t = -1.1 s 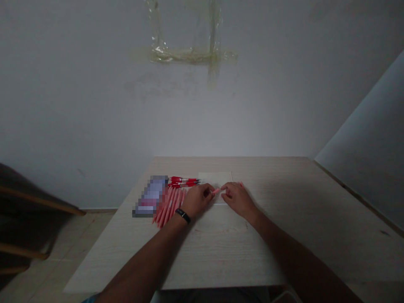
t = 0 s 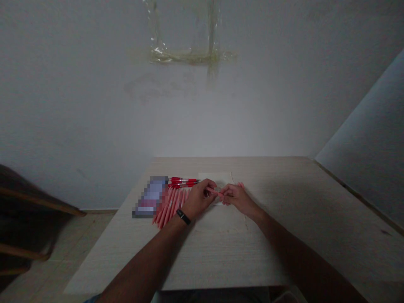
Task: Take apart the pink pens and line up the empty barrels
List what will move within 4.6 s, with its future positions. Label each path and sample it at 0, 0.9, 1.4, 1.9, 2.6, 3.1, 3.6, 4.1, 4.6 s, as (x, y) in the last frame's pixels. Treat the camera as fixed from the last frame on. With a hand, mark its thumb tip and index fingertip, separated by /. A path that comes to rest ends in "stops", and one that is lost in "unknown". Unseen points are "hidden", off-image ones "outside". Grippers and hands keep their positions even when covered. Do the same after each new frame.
pink pen barrel: (213, 191) (214, 192) (212, 192) (212, 193) (212, 197) stops
left hand: (217, 195)/(216, 189) (216, 194)/(216, 193) (213, 193)/(211, 192) (216, 192)/(212, 193) (217, 195)/(214, 197) (203, 182)/(202, 186) (197, 177)/(192, 187) (197, 179)/(197, 183) (200, 182)/(200, 181)
right hand: (220, 197)/(222, 195) (225, 192)/(227, 192) (220, 202)/(223, 202) (233, 187)/(233, 191) (234, 187)/(234, 190) (243, 182)/(243, 185) (249, 176)/(256, 186) (249, 178)/(251, 184) (251, 181)/(249, 180)

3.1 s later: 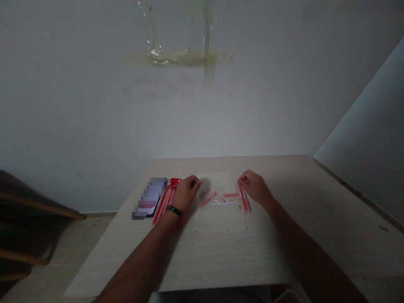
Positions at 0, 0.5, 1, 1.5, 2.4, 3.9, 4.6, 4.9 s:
left hand: (201, 182)/(200, 187) (196, 177)/(190, 187) (196, 179)/(195, 183) (198, 182)/(199, 181) (205, 185)/(205, 189) (214, 195)/(213, 195) stops
right hand: (241, 181)/(241, 184) (247, 175)/(254, 185) (247, 177)/(249, 183) (249, 180)/(248, 179) (242, 181)/(240, 182) (223, 200)/(225, 202) (225, 196)/(226, 197) (225, 202)/(225, 199)

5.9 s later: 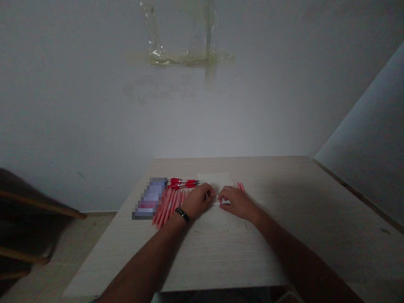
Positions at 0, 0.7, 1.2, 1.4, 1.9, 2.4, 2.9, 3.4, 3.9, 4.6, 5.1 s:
left hand: (212, 196)/(214, 196) (213, 199)/(216, 198) (216, 199)/(219, 198) (218, 199)/(220, 195) (212, 195)/(211, 194) (214, 198)/(217, 192) (217, 198)/(220, 197) (215, 190)/(212, 189) (211, 190)/(213, 183) (215, 195)/(215, 195) (219, 200)/(219, 201)
right hand: (222, 207)/(220, 202) (220, 198)/(224, 196) (219, 199)/(223, 199) (219, 200)/(222, 200) (225, 195)/(227, 195) (225, 195)/(226, 194) (224, 196)/(222, 197) (231, 192)/(227, 192) (230, 195)/(230, 198) (233, 205)/(233, 205) (229, 203)/(229, 204)

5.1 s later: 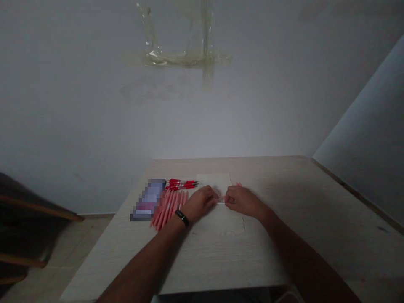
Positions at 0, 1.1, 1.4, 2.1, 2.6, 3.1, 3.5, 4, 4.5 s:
pink pen grip section: (227, 198) (227, 198) (227, 198) (228, 198) (228, 198) (229, 190) (229, 190) (228, 191) (222, 198)
white ink refill: (222, 204) (220, 196) (220, 197) (219, 200) (218, 196) (216, 192) (216, 193) (216, 195) hidden
left hand: (218, 200)/(218, 202) (211, 201)/(213, 201) (212, 202)/(214, 201) (212, 203)/(215, 203) (211, 200)/(213, 200) (212, 196)/(210, 197) (211, 198)/(210, 199) (211, 199)/(212, 199) (215, 193)/(219, 193)
right hand: (228, 204)/(228, 204) (231, 199)/(232, 199) (230, 197)/(229, 195) (226, 200)/(223, 197) (230, 199)/(231, 199) (233, 192)/(232, 191) (233, 192)/(232, 191) (232, 193)/(231, 193) (221, 200)/(222, 199)

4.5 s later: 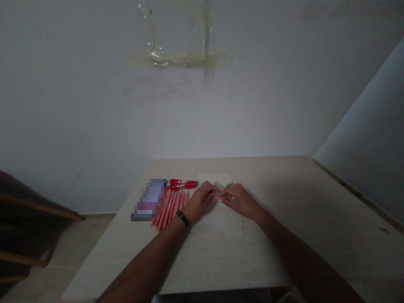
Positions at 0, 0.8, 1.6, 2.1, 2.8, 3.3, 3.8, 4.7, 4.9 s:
pink pen grip section: (223, 199) (223, 198) (229, 190) (233, 188) (229, 194) (227, 197) (228, 196) stops
left hand: (216, 193)/(219, 194) (215, 193)/(219, 179) (208, 198)/(211, 197) (210, 195)/(213, 191) (210, 200)/(217, 197) (211, 201)/(219, 194) (214, 210)/(218, 189) (218, 201)/(219, 198) (216, 200)/(218, 200)
right hand: (222, 200)/(223, 199) (219, 200)/(220, 201) (228, 192)/(227, 190) (234, 191)/(231, 190) (230, 195)/(228, 195) (226, 200)/(224, 199) (229, 198)/(227, 197) stops

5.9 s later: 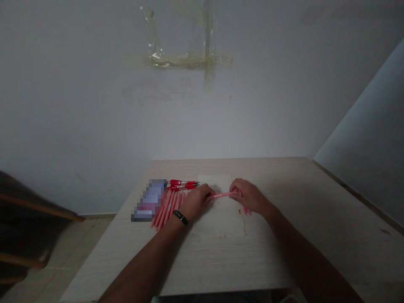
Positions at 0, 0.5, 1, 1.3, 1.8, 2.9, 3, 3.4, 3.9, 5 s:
pink pen barrel: (217, 196) (217, 196) (218, 197) (218, 196) (220, 195) (205, 188) (206, 190) (206, 189) (215, 186) (235, 187)
pink pen grip section: (232, 194) (232, 194) (232, 195) (232, 193) (231, 185) (223, 194) (223, 196) (223, 197) (229, 190) (228, 196)
left hand: (212, 197)/(215, 197) (213, 197)/(215, 197) (215, 198)/(216, 199) (214, 196)/(216, 197) (219, 202)/(218, 200) (217, 194)/(215, 193) (219, 195)/(216, 194) (218, 196)/(216, 194) (210, 186)/(209, 186) (217, 215)/(220, 197)
right hand: (230, 195)/(232, 193) (231, 194)/(234, 196) (232, 191)/(237, 201) (231, 192)/(236, 197) (233, 187)/(232, 187) (229, 197)/(227, 196) (229, 196)/(227, 197) (228, 200)/(227, 200) (231, 193)/(231, 194) (232, 188)/(234, 193)

